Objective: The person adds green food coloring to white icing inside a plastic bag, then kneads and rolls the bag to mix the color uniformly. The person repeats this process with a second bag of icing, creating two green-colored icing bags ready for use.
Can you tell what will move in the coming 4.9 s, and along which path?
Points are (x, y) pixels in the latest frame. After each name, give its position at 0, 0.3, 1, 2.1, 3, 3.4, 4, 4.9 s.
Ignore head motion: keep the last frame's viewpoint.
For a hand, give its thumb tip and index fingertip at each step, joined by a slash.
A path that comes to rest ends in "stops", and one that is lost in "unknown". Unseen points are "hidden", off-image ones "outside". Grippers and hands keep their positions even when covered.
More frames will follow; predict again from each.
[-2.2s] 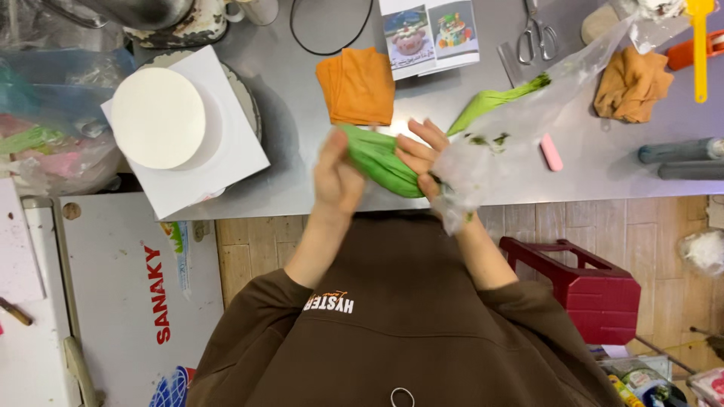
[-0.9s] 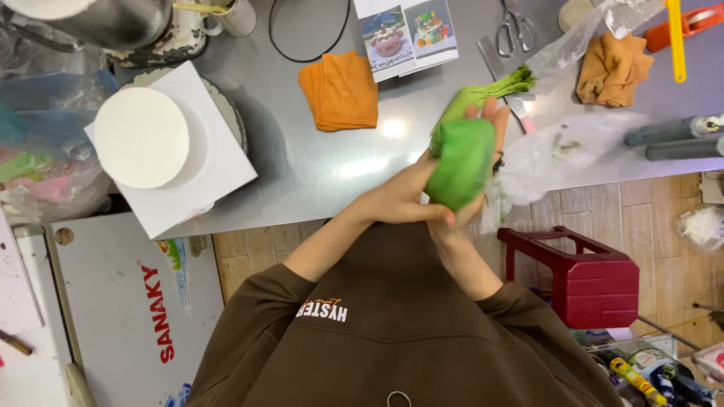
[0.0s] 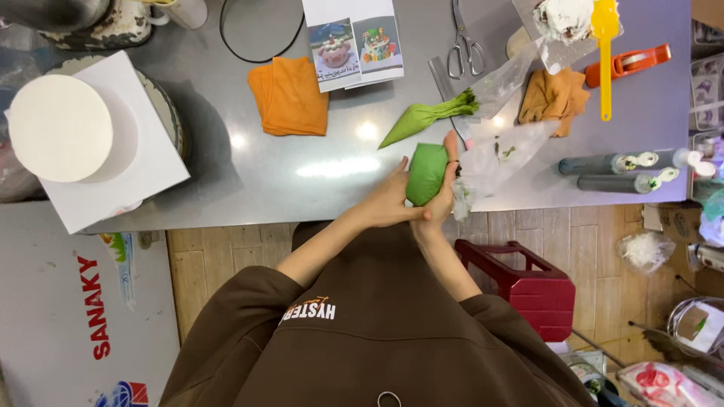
darker green icing piping bag: (428, 174) (458, 162) (476, 130) (423, 130) (501, 125) (495, 122) (494, 119) (527, 145)
left hand: (436, 220)/(435, 174) (462, 202)/(464, 164) (476, 169)/(471, 150) (403, 127)/(404, 112) (501, 174)/(498, 122) (505, 168)/(504, 127) (510, 167)/(503, 107) (465, 200)/(468, 154)
right hand: (456, 166)/(446, 139) (475, 154)/(471, 125) (523, 76)/(494, 52) (468, 139)/(439, 115) (531, 132)/(526, 73) (533, 103)/(516, 60) (532, 108)/(517, 65) (611, 63)/(604, 91)

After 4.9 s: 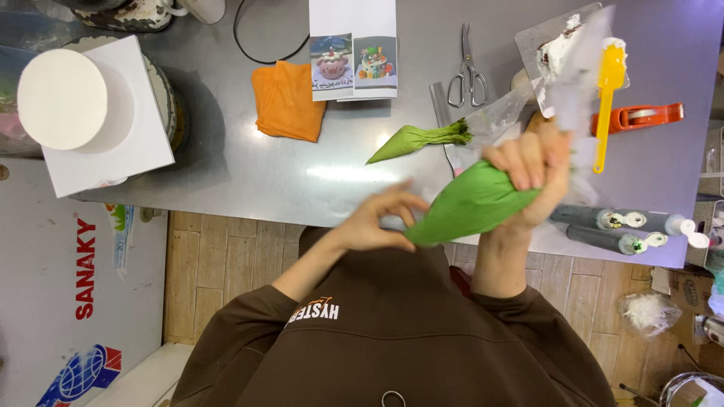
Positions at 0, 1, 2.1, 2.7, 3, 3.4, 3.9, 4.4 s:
darker green icing piping bag: (475, 203) (428, 161) (477, 159) (476, 163) (476, 162) (469, 165) (436, 167) (417, 165)
left hand: (411, 244)/(422, 198) (430, 189)/(419, 129) (346, 151)/(346, 146) (353, 156)/(355, 153) (380, 171)/(377, 160) (381, 170)/(374, 164) (411, 196)/(412, 175) (415, 189)/(414, 152)
right hand: (566, 139)/(550, 167) (492, 129)/(463, 151) (608, 146)/(548, 167) (608, 150)/(547, 170) (607, 150)/(545, 169) (597, 146)/(541, 168) (517, 141)/(470, 151) (458, 169)/(444, 114)

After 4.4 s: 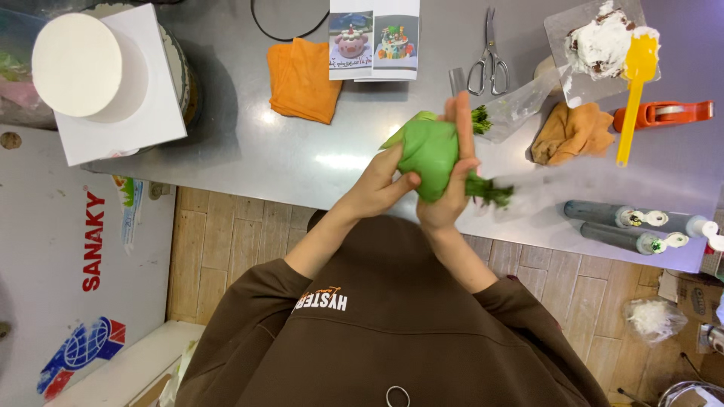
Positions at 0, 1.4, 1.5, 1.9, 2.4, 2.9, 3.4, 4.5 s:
darker green icing piping bag: (432, 156) (240, 131) (185, 150) (90, 153) (123, 144) (318, 189) (430, 198) (443, 180)
left hand: (429, 180)/(430, 144) (278, 178)/(254, 127) (245, 174)/(212, 149) (161, 180)/(123, 144) (175, 180)/(157, 143) (315, 228)/(318, 198) (422, 225)/(414, 207) (401, 157)/(398, 149)
right hand: (476, 161)/(464, 105) (252, 90)/(215, 68) (171, 112)/(130, 105) (63, 124)/(32, 105) (102, 122)/(79, 92) (344, 178)/(347, 142) (458, 192)/(457, 164) (503, 165)/(481, 174)

